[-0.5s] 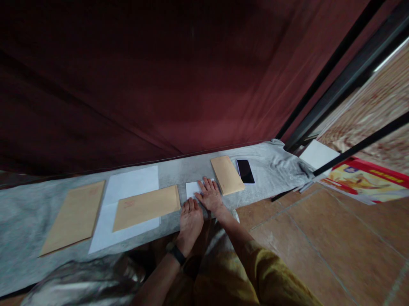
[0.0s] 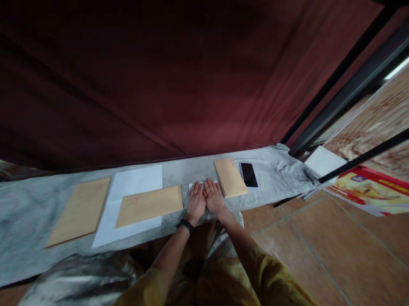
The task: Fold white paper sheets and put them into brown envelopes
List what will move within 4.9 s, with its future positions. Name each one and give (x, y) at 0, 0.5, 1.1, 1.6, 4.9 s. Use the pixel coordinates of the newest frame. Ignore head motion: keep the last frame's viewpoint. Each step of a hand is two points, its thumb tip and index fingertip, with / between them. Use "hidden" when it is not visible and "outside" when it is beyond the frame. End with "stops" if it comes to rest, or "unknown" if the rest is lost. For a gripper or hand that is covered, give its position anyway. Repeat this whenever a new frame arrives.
brown envelope: (150, 206) (150, 206) (150, 206) (151, 206) (158, 198)
left hand: (202, 193)/(202, 184) (203, 206)/(199, 193) (202, 219)/(199, 205) (167, 217)/(165, 190) (157, 210)/(165, 185)
right hand: (205, 192)/(204, 182) (209, 199)/(211, 187) (198, 199)/(195, 190) (200, 199)/(197, 190) (175, 194)/(175, 194)

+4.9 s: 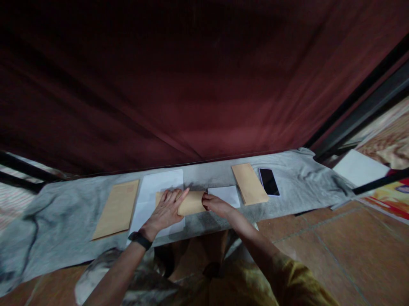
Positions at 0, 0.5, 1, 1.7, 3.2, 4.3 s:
folded white paper sheet: (224, 197) (222, 198) (223, 198) (219, 201) (208, 201) (204, 199)
left hand: (180, 213)/(188, 190) (176, 212)/(180, 186) (174, 213)/(182, 188) (173, 215)/(180, 189) (173, 216)/(181, 190) (179, 218)/(187, 190)
right hand: (197, 200)/(197, 199) (230, 203)/(233, 194) (228, 201)/(238, 189) (228, 200)/(226, 196) (221, 199)/(218, 199) (205, 205)/(202, 204)

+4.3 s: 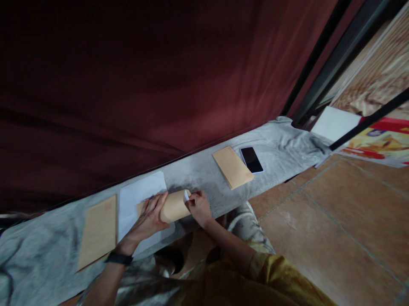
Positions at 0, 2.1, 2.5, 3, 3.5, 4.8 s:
brown envelope: (164, 208) (193, 182) (193, 182) (193, 184) (190, 177) (196, 184)
left hand: (166, 222)/(166, 193) (192, 206)/(186, 195) (194, 208)/(199, 199) (189, 193)/(186, 187) (187, 195)/(185, 191) unknown
right hand: (190, 202)/(187, 202) (208, 198)/(202, 193) (208, 200)/(201, 196) (206, 184)/(208, 184) (205, 186)/(203, 184) (211, 190)/(210, 186)

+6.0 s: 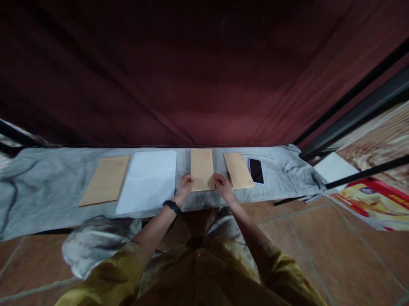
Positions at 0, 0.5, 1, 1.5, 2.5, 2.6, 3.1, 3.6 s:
left hand: (194, 183)/(195, 179) (193, 185)/(192, 180) (195, 190)/(197, 191) (198, 200)/(206, 192) (202, 207)/(201, 193) (202, 207)/(200, 192) (204, 206)/(206, 192) (202, 207)/(204, 192)
right hand: (216, 180)/(213, 176) (211, 191)/(207, 190) (210, 190)/(208, 190) (211, 189)/(209, 188) (207, 201)/(206, 189) (208, 201)/(207, 189) (206, 199)/(204, 190) (202, 201)/(202, 190)

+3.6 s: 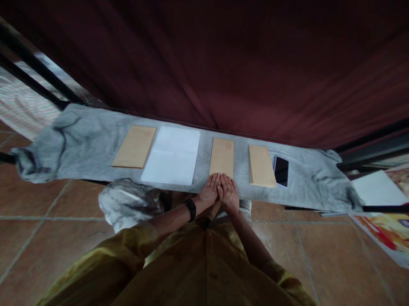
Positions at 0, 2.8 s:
left hand: (217, 193)/(222, 179) (221, 176)/(217, 178)

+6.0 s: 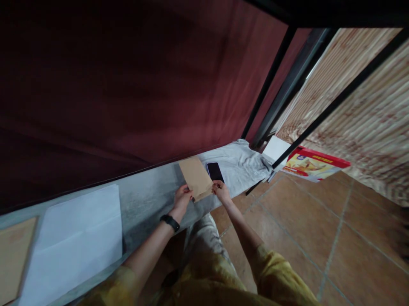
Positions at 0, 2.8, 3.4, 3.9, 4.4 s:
left hand: (195, 191)/(193, 187) (188, 205)/(184, 193) (192, 207)/(190, 199) (200, 202)/(201, 194) (192, 212)/(188, 201)
right hand: (213, 186)/(211, 185) (204, 192)/(201, 186) (220, 197)/(215, 192) (217, 196)/(211, 194) (218, 197)/(216, 191)

